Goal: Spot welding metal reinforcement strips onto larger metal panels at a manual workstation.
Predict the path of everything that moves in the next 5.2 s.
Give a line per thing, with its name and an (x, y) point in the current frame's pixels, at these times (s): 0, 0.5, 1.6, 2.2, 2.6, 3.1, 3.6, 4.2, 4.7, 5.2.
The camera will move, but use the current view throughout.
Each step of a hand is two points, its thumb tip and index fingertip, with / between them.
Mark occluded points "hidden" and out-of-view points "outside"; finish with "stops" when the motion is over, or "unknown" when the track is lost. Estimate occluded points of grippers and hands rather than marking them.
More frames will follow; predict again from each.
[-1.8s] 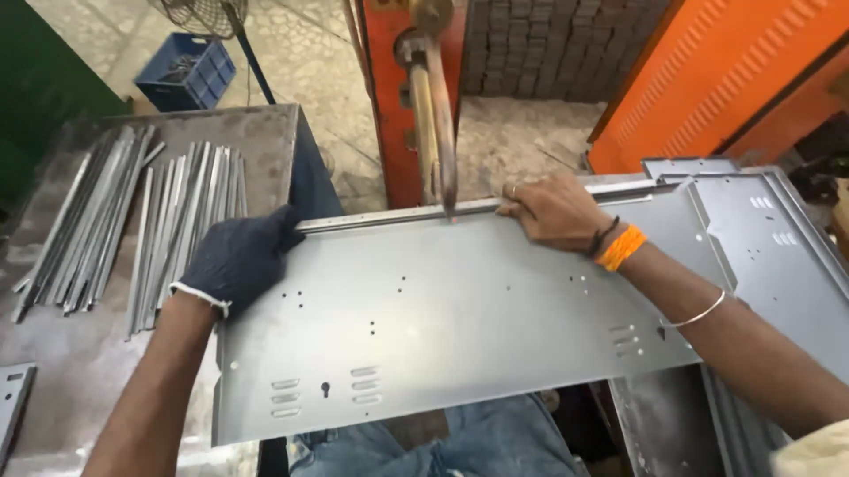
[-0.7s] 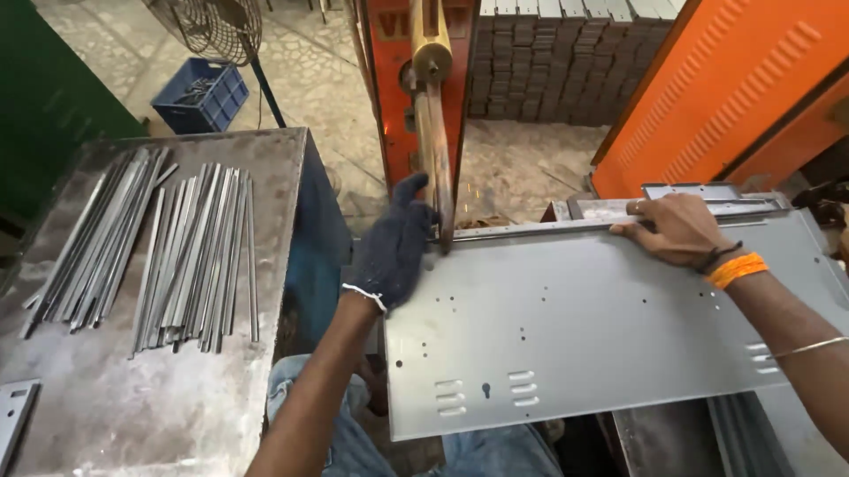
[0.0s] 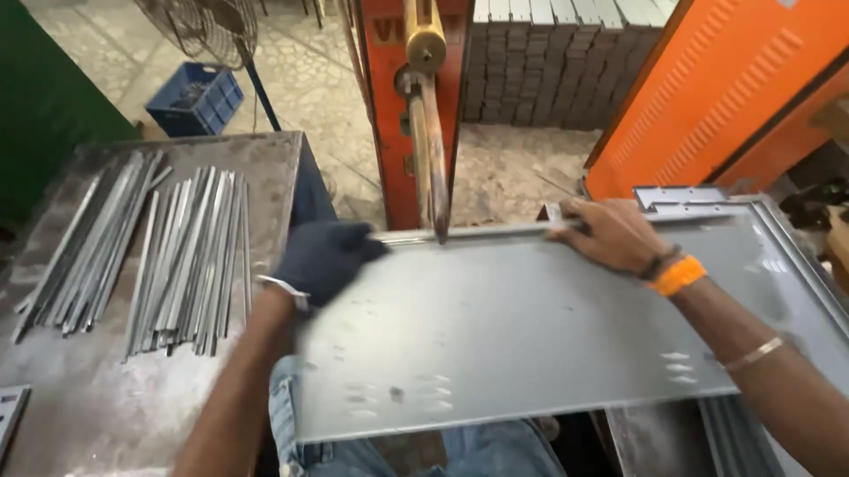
grey louvered metal panel: (531, 329) (416, 348) (288, 366) (286, 370) (344, 439) (328, 471) outside (231, 427) stops
grey louvered metal panel with yellowish stain: (809, 291) (809, 291) (809, 291) (809, 291) (809, 291) (809, 291) (809, 291) (809, 291) (809, 291) outside
long metal spacer bar: (531, 229) (411, 241) (312, 256) (310, 266) (401, 339) (443, 335) (427, 341) (449, 373) (770, 375) (776, 364)
thin metal reinforcement strip: (531, 236) (411, 248) (318, 262) (313, 271) (347, 355) (330, 363) outside hidden hidden hidden
left hand: (384, 247)/(372, 242) (354, 257)/(345, 234) (338, 265)/(306, 270) (334, 288)/(303, 291) (393, 358)/(358, 358) (354, 373)/(332, 363) outside (425, 362)/(440, 362) (623, 384)/(624, 379) (711, 388)/(709, 394)
right hand: (553, 235)/(569, 217) (495, 240)/(516, 245) (505, 239)/(490, 232) (495, 241)/(479, 226) (455, 349)/(454, 311) (503, 334)/(498, 318) (488, 358)/(489, 349) (460, 400)/(474, 386) (743, 390)/(773, 395) (748, 384)/(767, 384)

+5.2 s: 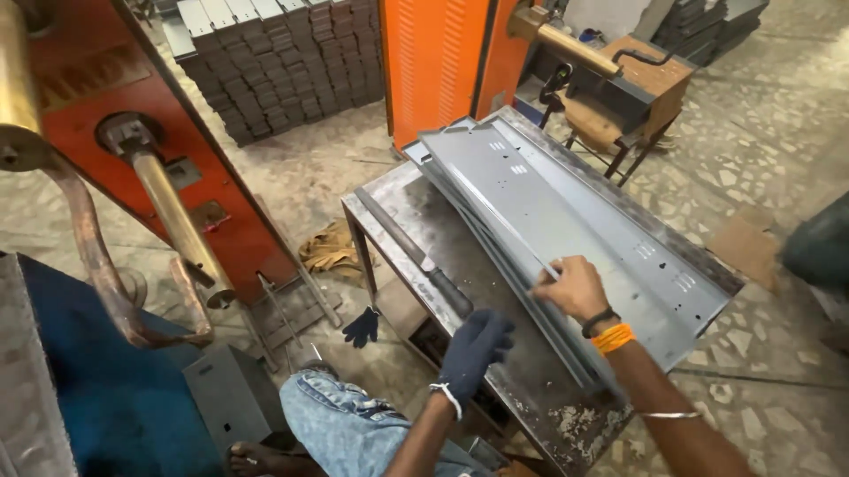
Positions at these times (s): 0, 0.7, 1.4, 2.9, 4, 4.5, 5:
grey louvered metal panel with yellowish stain: (544, 245) (318, 340) (134, 423) (161, 360) (171, 377) (177, 379) (190, 382)
long metal spacer bar: (541, 262) (436, 249) (372, 242) (181, 246) (140, 269) (138, 265) (129, 284)
thin metal reinforcement strip: hidden hidden hidden hidden hidden outside (73, 330)
left hand: (498, 319)/(505, 320) (310, 404)/(304, 369) outside outside unknown
right hand: (532, 290)/(544, 280) (426, 274)/(417, 269) (364, 250)/(363, 238) (219, 244)/(221, 228) (157, 253)/(172, 243) (153, 256)/(163, 246) (157, 264)/(168, 258)

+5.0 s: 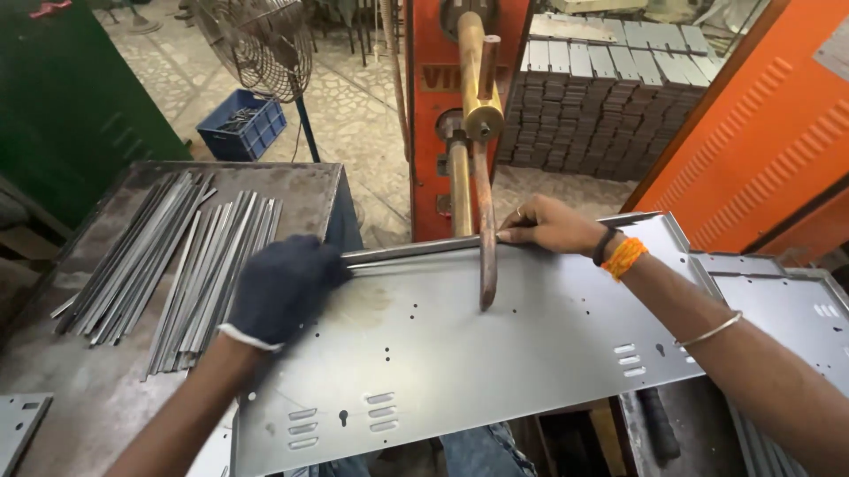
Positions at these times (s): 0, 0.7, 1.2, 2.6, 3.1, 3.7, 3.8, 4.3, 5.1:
grey louvered metal panel with yellowish stain: (484, 342) (475, 326) (483, 324) (490, 404) (566, 412) (591, 391) (621, 397) (648, 403) (467, 386)
long metal spacer bar: (471, 241) (470, 237) (468, 239) (496, 291) (557, 298) (585, 282) (602, 285) (633, 293) (476, 284)
thin metal reinforcement strip: (444, 254) (477, 242) (475, 244) (495, 299) (557, 306) (584, 290) (601, 293) (633, 299) (475, 291)
left hand: (336, 273)/(323, 270) (305, 258)/(304, 249) (293, 232)/(302, 216) (313, 311)/(326, 291) (392, 308)/(394, 298) (429, 289)/(430, 277) (446, 272)/(448, 255) (454, 264)/(464, 243) (355, 292)/(348, 260)
right hand: (503, 240)/(501, 238) (509, 239)/(501, 230) (504, 239)/(498, 231) (516, 297)/(532, 297) (568, 305)/(586, 297) (589, 290)/(626, 292) (608, 291)/(641, 291) (644, 299)/(677, 301) (560, 292)/(569, 284)

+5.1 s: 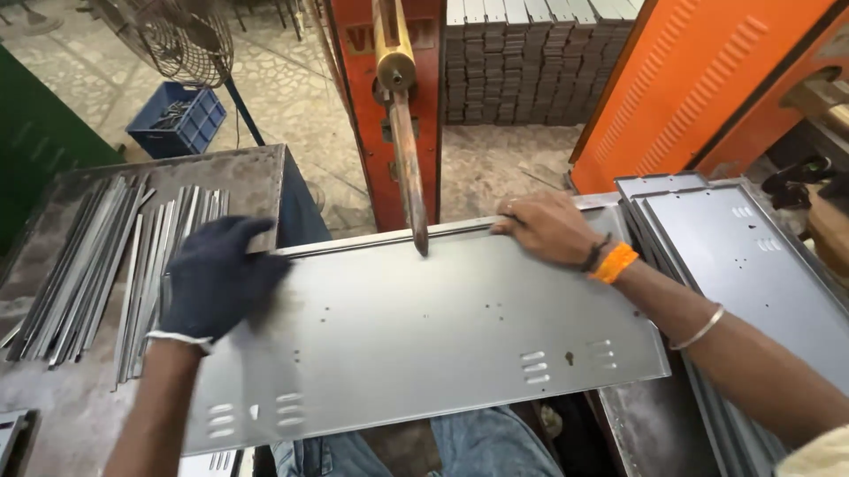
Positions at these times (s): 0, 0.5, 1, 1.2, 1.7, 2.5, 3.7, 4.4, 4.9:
grey louvered metal panel with yellowish stain: (418, 331) (370, 365) (297, 376) (273, 385) (277, 397) (350, 455) outside hidden hidden
grey louvered metal panel: (743, 278) (743, 278) (743, 278) (743, 278) (743, 278) (743, 278) (743, 278) (743, 278) outside
long metal spacer bar: (411, 235) (380, 253) (308, 261) (290, 269) (287, 282) (383, 362) (383, 377) (715, 336) (740, 338)
thin metal reinforcement strip: (411, 241) (380, 260) (310, 267) (293, 275) (291, 288) (377, 372) outside hidden hidden
left hand: (291, 263)/(279, 234) (397, 267)/(375, 270) (337, 271)/(312, 278) (310, 278)/(288, 285) (311, 297)/(287, 303) (387, 379)/(364, 368) outside/(142, 472) (581, 353)/(585, 347) (620, 356)/(623, 360)
right hand: (493, 228)/(503, 219) (457, 244)/(469, 244) (462, 239)/(466, 230) (471, 237)/(471, 234) (466, 234)/(453, 217) (449, 339)/(438, 324) (420, 382)/(431, 376) (705, 341)/(709, 330) (716, 343)/(741, 345)

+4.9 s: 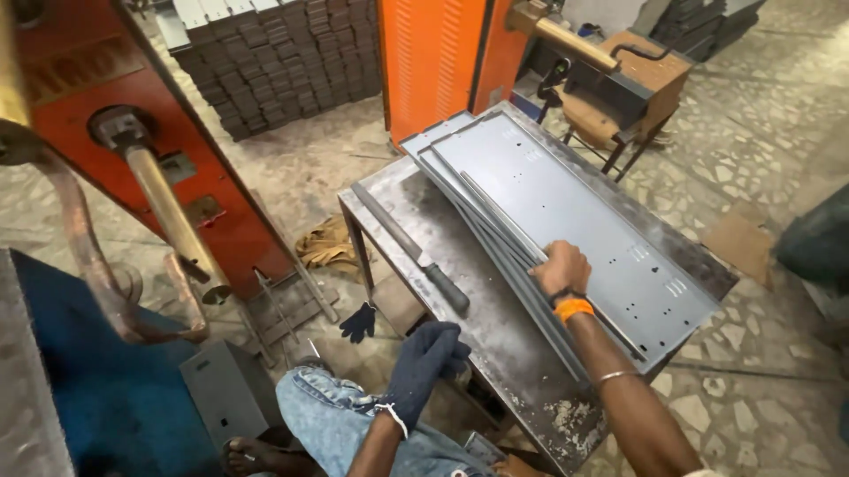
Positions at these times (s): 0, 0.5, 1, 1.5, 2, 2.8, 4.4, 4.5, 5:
grey louvered metal panel: (577, 238) (523, 288) (291, 357) (147, 437) (147, 406) (68, 421) (12, 426) (24, 424) (66, 413)
long metal spacer bar: (544, 258) (483, 254) (440, 235) (349, 271) (389, 234) (125, 276) (184, 239) stops
left hand: (448, 333)/(457, 332) (493, 314)/(489, 304) (314, 369)/(309, 335) (210, 462)/(199, 427) outside outside outside outside outside
right hand: (530, 271)/(547, 263) (476, 261)/(477, 263) (435, 245)/(435, 246) (333, 294)/(339, 286) (370, 245)/(373, 229) (179, 244)/(200, 233) (191, 245)/(204, 229) (190, 244)/(201, 231) (185, 244)/(191, 233)

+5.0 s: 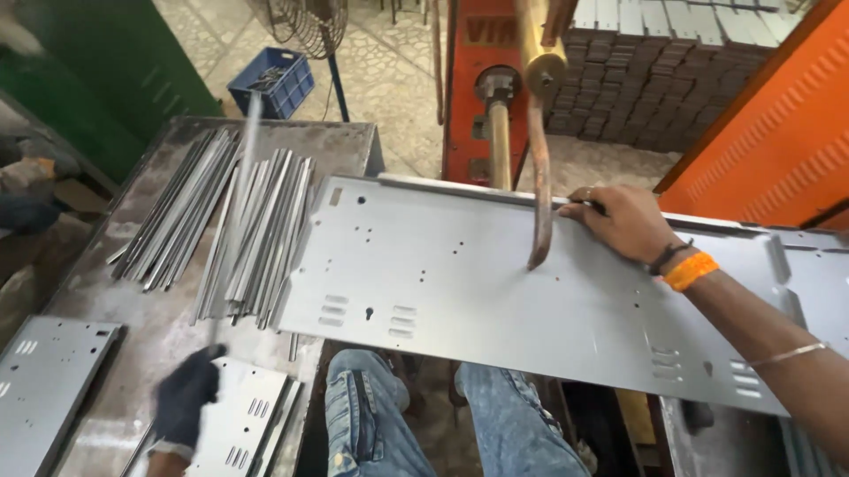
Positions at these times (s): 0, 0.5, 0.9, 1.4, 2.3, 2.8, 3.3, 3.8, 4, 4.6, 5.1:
grey louvered metal panel: (531, 289) (519, 294) (524, 299) (527, 297) (536, 287) (535, 290) (524, 298) (532, 362) (527, 375) (620, 377) (638, 372)
long metal spacer bar: (564, 201) (533, 198) (528, 200) (525, 201) (526, 195) (528, 197) (527, 202) (546, 253) (541, 260) (631, 266) (652, 260)
thin metal reinforcement strip: (232, 232) (349, 233) (500, 234) (525, 210) (528, 203) (529, 205) (527, 208) (545, 260) (540, 267) (630, 274) (650, 267)
right hand: (573, 206)/(573, 198) (550, 199)/(556, 195) (553, 201)/(553, 195) (559, 208)/(556, 197) (564, 199)/(560, 192) (564, 198)/(560, 195) (569, 203)/(572, 199) (587, 264)/(606, 267) (590, 267)/(606, 271) (653, 272)/(668, 253) (665, 278)/(696, 281)

